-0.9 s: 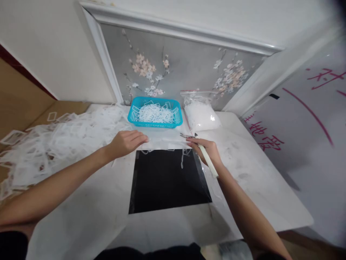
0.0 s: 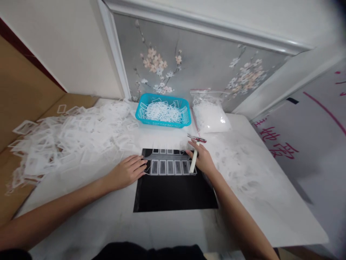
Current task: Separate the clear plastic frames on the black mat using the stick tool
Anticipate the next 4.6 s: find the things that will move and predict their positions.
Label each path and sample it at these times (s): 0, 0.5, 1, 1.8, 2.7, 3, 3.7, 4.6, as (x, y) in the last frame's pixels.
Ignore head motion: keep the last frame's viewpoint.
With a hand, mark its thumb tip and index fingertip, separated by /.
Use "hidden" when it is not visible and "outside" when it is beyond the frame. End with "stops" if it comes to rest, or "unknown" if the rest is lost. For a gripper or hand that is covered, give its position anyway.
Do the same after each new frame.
white stick tool: (194, 160) (191, 160) (190, 154) (143, 155) (153, 190) (154, 190) (154, 193) (154, 196)
tangled bunch of clear plastic frames: (34, 155) (34, 155) (14, 154) outside (100, 120) stops
left hand: (142, 171)/(148, 167) (122, 171)/(130, 169) (12, 152)/(7, 158) unknown
right hand: (189, 153)/(188, 144) (185, 152)/(184, 143) (184, 147)/(184, 137) (131, 147)/(126, 136) (144, 190)/(138, 187) stops

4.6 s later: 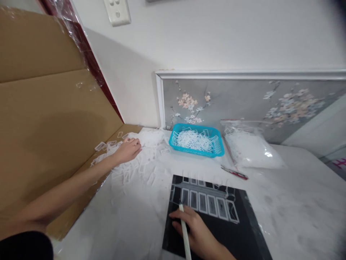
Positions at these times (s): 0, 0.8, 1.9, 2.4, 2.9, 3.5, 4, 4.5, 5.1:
white stick tool: (185, 234) (202, 207) outside outside (218, 236) (217, 240) outside (264, 247) (225, 251)
single-row strip of clear plastic frames: (135, 147) (169, 198) (219, 240) (213, 238) (201, 236) stops
small translucent film piece: hidden hidden (204, 242) (204, 242) (204, 242) (204, 242) (187, 230) (216, 216) hidden
left hand: (141, 148)/(141, 150) (165, 187)/(165, 183) (156, 199)/(159, 195) (186, 246)/(182, 235) (171, 242)/(184, 245) (172, 240)/(185, 245) (174, 243)/(185, 246) (174, 242)/(183, 246) (180, 251)/(190, 252)
right hand: (176, 223)/(170, 217) (179, 210)/(170, 193) outside (243, 253)/(237, 242) (196, 235)/(196, 235) (195, 243)/(194, 245) outside (232, 224)/(225, 219) (202, 251)/(199, 248)

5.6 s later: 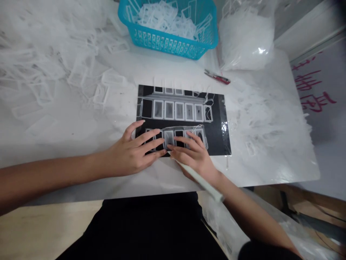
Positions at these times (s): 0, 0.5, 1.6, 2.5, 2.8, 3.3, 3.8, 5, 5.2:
white stick tool: (196, 176) (262, 121) (295, 137) (204, 155) (202, 149) (202, 143) (203, 150) (204, 150) (200, 149)
single-row strip of clear plastic frames: (176, 139) (175, 142) (169, 131) (166, 140) (167, 141) (166, 140) (168, 144) (170, 141) (170, 141)
small translucent film piece: (169, 139) (217, 108) hidden hidden hidden hidden hidden hidden hidden
left hand: (155, 155)/(164, 152) (155, 157)/(166, 151) (166, 126)/(162, 128) (167, 143)/(168, 138) (169, 136)/(166, 138) (165, 130)/(162, 130) (165, 139)/(166, 142) (158, 139)/(162, 144) (162, 141)/(163, 144)
right hand: (175, 156)/(170, 157) (232, 109)/(225, 107) (238, 128)/(240, 123) (182, 159)/(178, 157) (182, 157)/(179, 155) (182, 154)/(176, 151) (181, 158)/(180, 158) (181, 159)/(180, 158) (179, 158)/(178, 157)

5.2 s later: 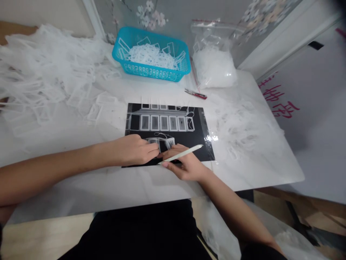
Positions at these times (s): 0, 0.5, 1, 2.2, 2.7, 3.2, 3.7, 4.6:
white stick tool: (181, 155) (181, 154) (184, 150) (185, 154) (185, 150) (187, 149) (189, 149) (176, 123)
thin translucent plastic scrap: hidden hidden hidden hidden (154, 152) (146, 135) (120, 76) hidden
left hand: (148, 150)/(150, 154) (153, 148)/(151, 146) (152, 151)/(149, 152) (152, 157)/(148, 158) (148, 147)/(146, 151) (140, 123)/(138, 127) (110, 53)/(104, 66) (151, 162)/(153, 161)
right hand: (163, 165)/(162, 164) (163, 164)/(161, 163) (166, 162)/(163, 161) (162, 156)/(165, 160) (163, 154)/(167, 160) (164, 154)/(167, 160) (165, 153)/(169, 160) (162, 138)/(158, 143)

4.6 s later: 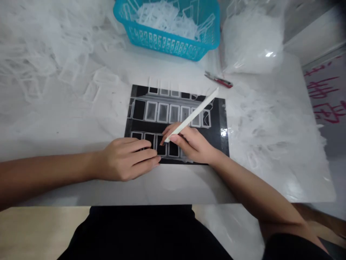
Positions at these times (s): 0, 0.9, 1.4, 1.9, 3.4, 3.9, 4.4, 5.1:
white stick tool: (191, 117) (188, 125) (201, 142) (206, 194) (204, 155) (204, 182) (205, 167) (197, 135)
left hand: (153, 160)/(156, 160) (154, 158)/(151, 163) (154, 159)/(152, 163) (152, 155)/(156, 158) (153, 155)/(156, 159) (156, 156)/(155, 161) (156, 165)/(153, 169) (158, 157)/(157, 161)
right hand: (170, 136)/(164, 139) (169, 150)/(168, 151) (169, 156)/(166, 157) (169, 158)/(166, 162) (167, 156)/(164, 156) (169, 157)/(164, 157) (169, 158)/(164, 158) (172, 157)/(168, 157)

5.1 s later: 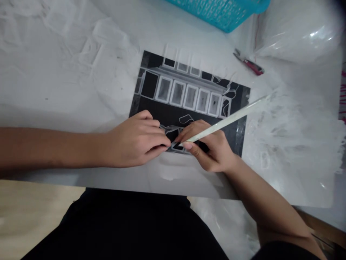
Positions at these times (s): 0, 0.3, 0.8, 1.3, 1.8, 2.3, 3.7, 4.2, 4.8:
white stick tool: (223, 123) (219, 122) (219, 122) (218, 123) (219, 121) (218, 122) (216, 121) (215, 121) (238, 108)
single-row strip of clear plastic frames: (170, 136) (171, 138) (173, 139) (169, 140) (172, 139) (172, 139) (171, 141) (169, 145) (171, 134)
left hand: (168, 143)/(165, 148) (169, 143)/(164, 149) (166, 140)/(162, 148) (155, 151)/(148, 159) (167, 144)/(167, 147) (163, 142)/(160, 149) (163, 142)/(160, 148) (160, 157)/(158, 162) (160, 139)/(164, 139)
right hand: (185, 146)/(181, 145) (184, 146)/(181, 146) (184, 145)/(182, 146) (184, 145)/(181, 146) (183, 146)/(181, 146) (183, 145)/(181, 146) (183, 146)/(182, 146) (184, 146)/(181, 145) (204, 133)/(203, 138)

